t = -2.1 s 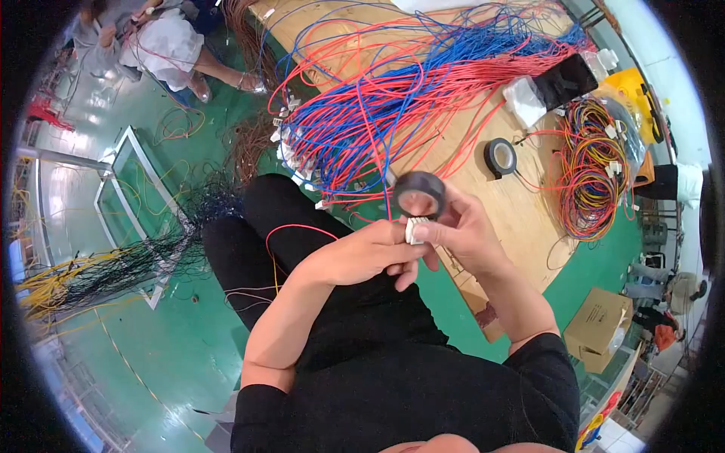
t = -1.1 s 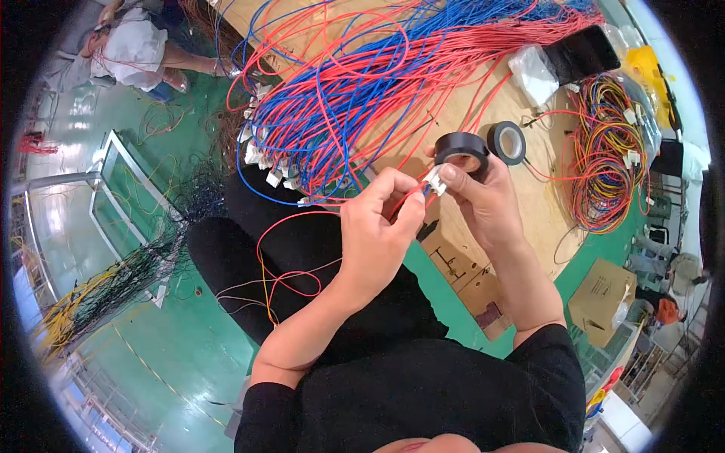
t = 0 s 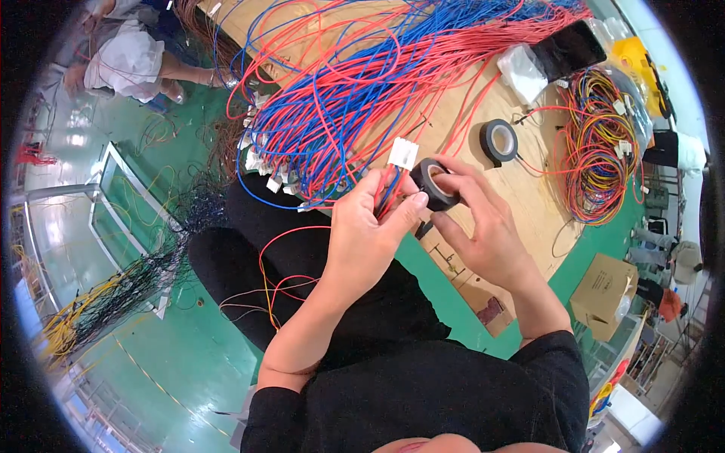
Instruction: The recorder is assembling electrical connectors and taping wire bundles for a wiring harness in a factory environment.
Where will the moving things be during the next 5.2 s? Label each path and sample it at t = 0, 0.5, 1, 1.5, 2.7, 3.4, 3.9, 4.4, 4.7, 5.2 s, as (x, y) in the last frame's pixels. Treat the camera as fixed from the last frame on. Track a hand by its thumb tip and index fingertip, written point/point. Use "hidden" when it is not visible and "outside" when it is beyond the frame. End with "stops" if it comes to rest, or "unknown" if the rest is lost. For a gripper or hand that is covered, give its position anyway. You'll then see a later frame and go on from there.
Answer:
black electrical tape roll: (436, 185) (460, 196) (452, 230) (446, 237) (454, 219) (449, 238) (395, 261) (403, 235) stops
wire harness with white connectors: (400, 163) (406, 174) (411, 199) (424, 211) (423, 234) (350, 252) (363, 195) (375, 191) (381, 199) (387, 195)
left hand: (425, 198)/(411, 194) (402, 193)/(414, 203) (407, 211)/(399, 210) (411, 231)/(415, 219) (373, 222)/(373, 213) (335, 250)/(344, 239) (348, 218)/(367, 203) (351, 228)/(369, 211) (375, 226)/(367, 227) (370, 219)/(364, 211)
right hand: (436, 220)/(441, 180) (450, 214)/(452, 177) (444, 254)/(444, 202) (430, 265)/(446, 210) (436, 234)/(447, 201) (438, 251)/(449, 213) (394, 281)/(385, 238) (399, 263)/(408, 178) (391, 261)/(395, 180) (391, 263)/(374, 204)

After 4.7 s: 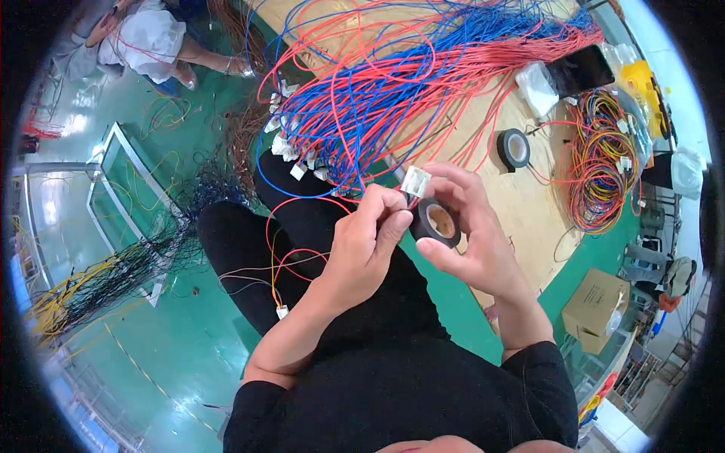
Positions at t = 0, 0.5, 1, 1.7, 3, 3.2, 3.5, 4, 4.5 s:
black electrical tape roll: (436, 223) (431, 225) (426, 230) (427, 229) (434, 226) (434, 226) (432, 227) (425, 232) (423, 246)
wire harness with white connectors: (413, 187) (421, 183) (421, 190) (419, 192) (410, 201) (411, 203) (409, 206) (422, 214) (420, 233)
left hand: (408, 212)/(398, 213) (403, 204)/(397, 197) (398, 199)/(401, 200) (399, 199)/(400, 198) (394, 199)/(394, 203) (398, 199)/(392, 201) (396, 200)/(392, 201) (404, 209)/(409, 215) (413, 202)/(406, 215)
right hand: (423, 245)/(430, 169) (420, 248)/(408, 190) (422, 256)/(412, 192) (425, 247)/(410, 196) (428, 238)/(422, 200) (428, 239)/(422, 201) (428, 239)/(418, 203) (426, 243)/(426, 185) (429, 244)/(429, 217)

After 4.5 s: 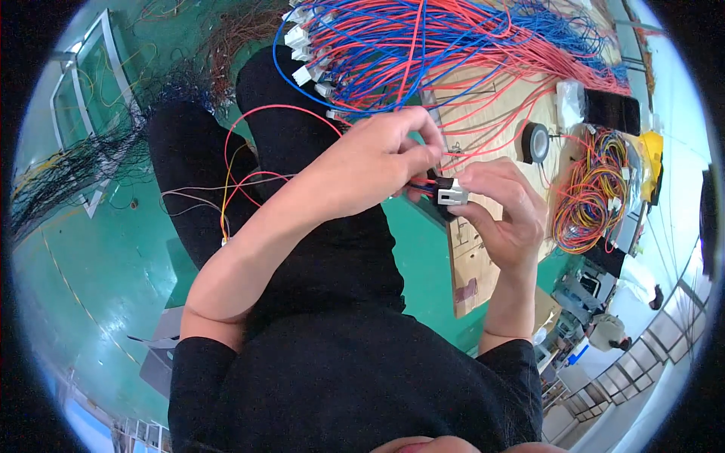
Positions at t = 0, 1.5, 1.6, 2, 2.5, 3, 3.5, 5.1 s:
black electrical tape roll: (444, 207) (411, 157) (411, 157) (414, 166) (414, 171) (422, 197) (413, 225) (469, 159)
wire harness with white connectors: (445, 191) (451, 181) (451, 180) (450, 179) (440, 181) (434, 172) (434, 184) (466, 207)
left hand: (449, 155)/(431, 165) (396, 130)/(383, 110) (395, 131)/(384, 111) (404, 152)/(389, 121) (410, 175)/(392, 139) (421, 211)/(407, 176) (414, 257)/(402, 228) (464, 138)/(449, 111)
right hand: (447, 207)/(467, 178) (455, 190)/(459, 169) (456, 189)/(460, 168) (457, 187)/(455, 169) (443, 191)/(451, 173) (439, 187)/(454, 171) (435, 201)/(455, 181) (463, 215)/(481, 197)

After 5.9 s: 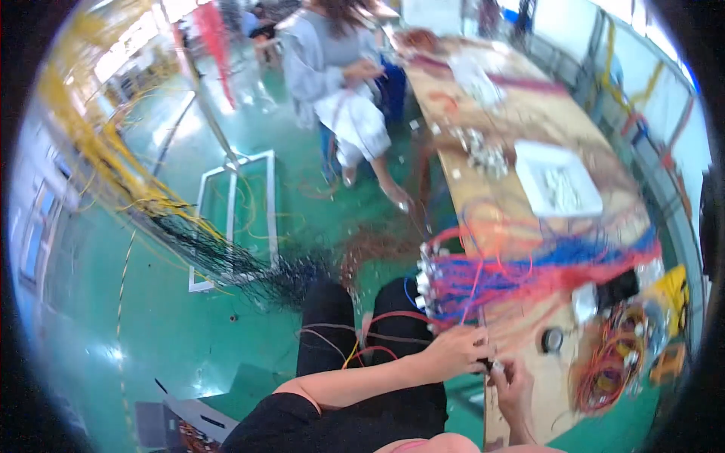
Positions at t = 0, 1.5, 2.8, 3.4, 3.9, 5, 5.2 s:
black electrical tape roll: (485, 360) (493, 356) (491, 355) (487, 366) (488, 339) (391, 323) (408, 319)
wire harness with white connectors: (496, 367) (503, 373) (498, 370) (522, 354) (523, 339) (406, 286) (423, 280)
left hand: (482, 366)/(493, 353) (489, 340)/(495, 326) (504, 332)/(506, 331) (492, 359)/(497, 351) (481, 327)/(480, 323) (385, 322)/(394, 295) (391, 302)/(410, 285)
right hand: (495, 367)/(499, 367) (484, 356)/(486, 357) (498, 374)/(505, 376) (538, 352)/(518, 354) (501, 332)/(503, 323) (386, 301)/(389, 297) (402, 296)/(406, 289)

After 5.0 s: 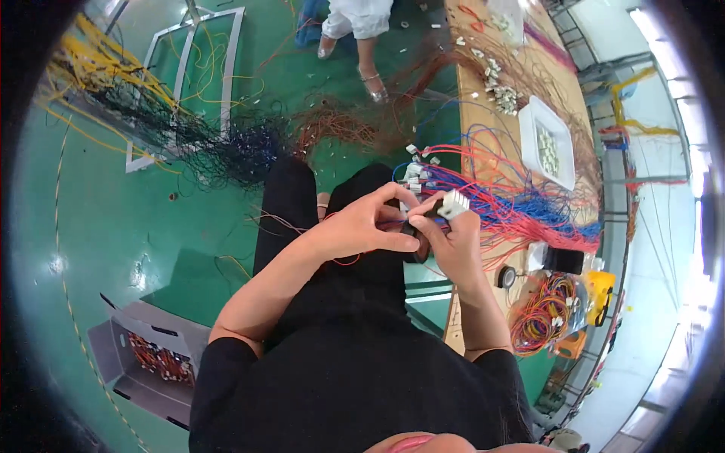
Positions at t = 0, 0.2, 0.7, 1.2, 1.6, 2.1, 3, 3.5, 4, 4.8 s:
black electrical tape roll: (416, 243) (431, 242) (410, 222) (436, 226) (453, 229) (456, 248) (438, 256) (443, 225) (442, 221) (439, 217)
wire harness with white connectors: (439, 208) (455, 207) (487, 219) (478, 211) (493, 208) (500, 217) (501, 230) (489, 227) (484, 230) (482, 228)
left hand: (415, 243)/(417, 212) (419, 220)/(432, 204) (389, 180)/(402, 172) (436, 227)/(429, 213) (433, 218)/(426, 202) (453, 241)/(439, 235) (425, 256)/(414, 263) (440, 245)/(427, 229) (442, 218)/(446, 223) (434, 240)/(431, 213)
right hand: (414, 218)/(416, 214) (429, 216)/(435, 210) (460, 219)/(462, 222) (449, 211)/(456, 203) (470, 213)/(467, 209) (478, 224)/(477, 222) (473, 230)/(481, 229) (450, 239)/(457, 227) (454, 238)/(458, 233) (457, 231)/(462, 234)

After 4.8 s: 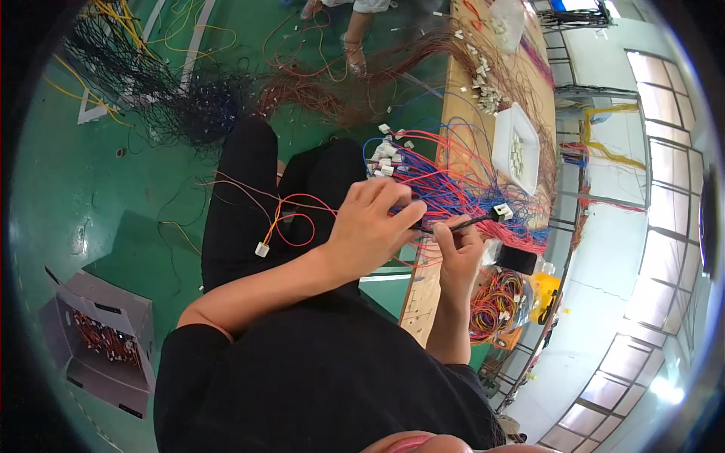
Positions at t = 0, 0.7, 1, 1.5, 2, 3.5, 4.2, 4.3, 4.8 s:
black electrical tape roll: (421, 207) (420, 203) (400, 239) (422, 234) (417, 223) (442, 312) stops
wire harness with white connectors: (464, 224) (458, 247) (472, 236) (450, 207) (405, 172) (452, 238) (456, 230) (444, 232) (175, 164)
left hand: (413, 230)/(417, 203) (414, 173)/(422, 169) (408, 219)/(408, 206) (412, 223)/(414, 211) (409, 193)/(398, 198) (409, 251)/(403, 238) (414, 256)/(421, 241) (400, 245)/(407, 235) (162, 148)/(183, 157)
right hand: (437, 224)/(441, 228) (427, 234)/(432, 235) (436, 229)/(442, 229) (417, 219)/(428, 202) (411, 222)/(415, 212) (446, 238)/(439, 240) (433, 228)/(433, 235) (424, 229)/(424, 236) (378, 212)/(356, 203)

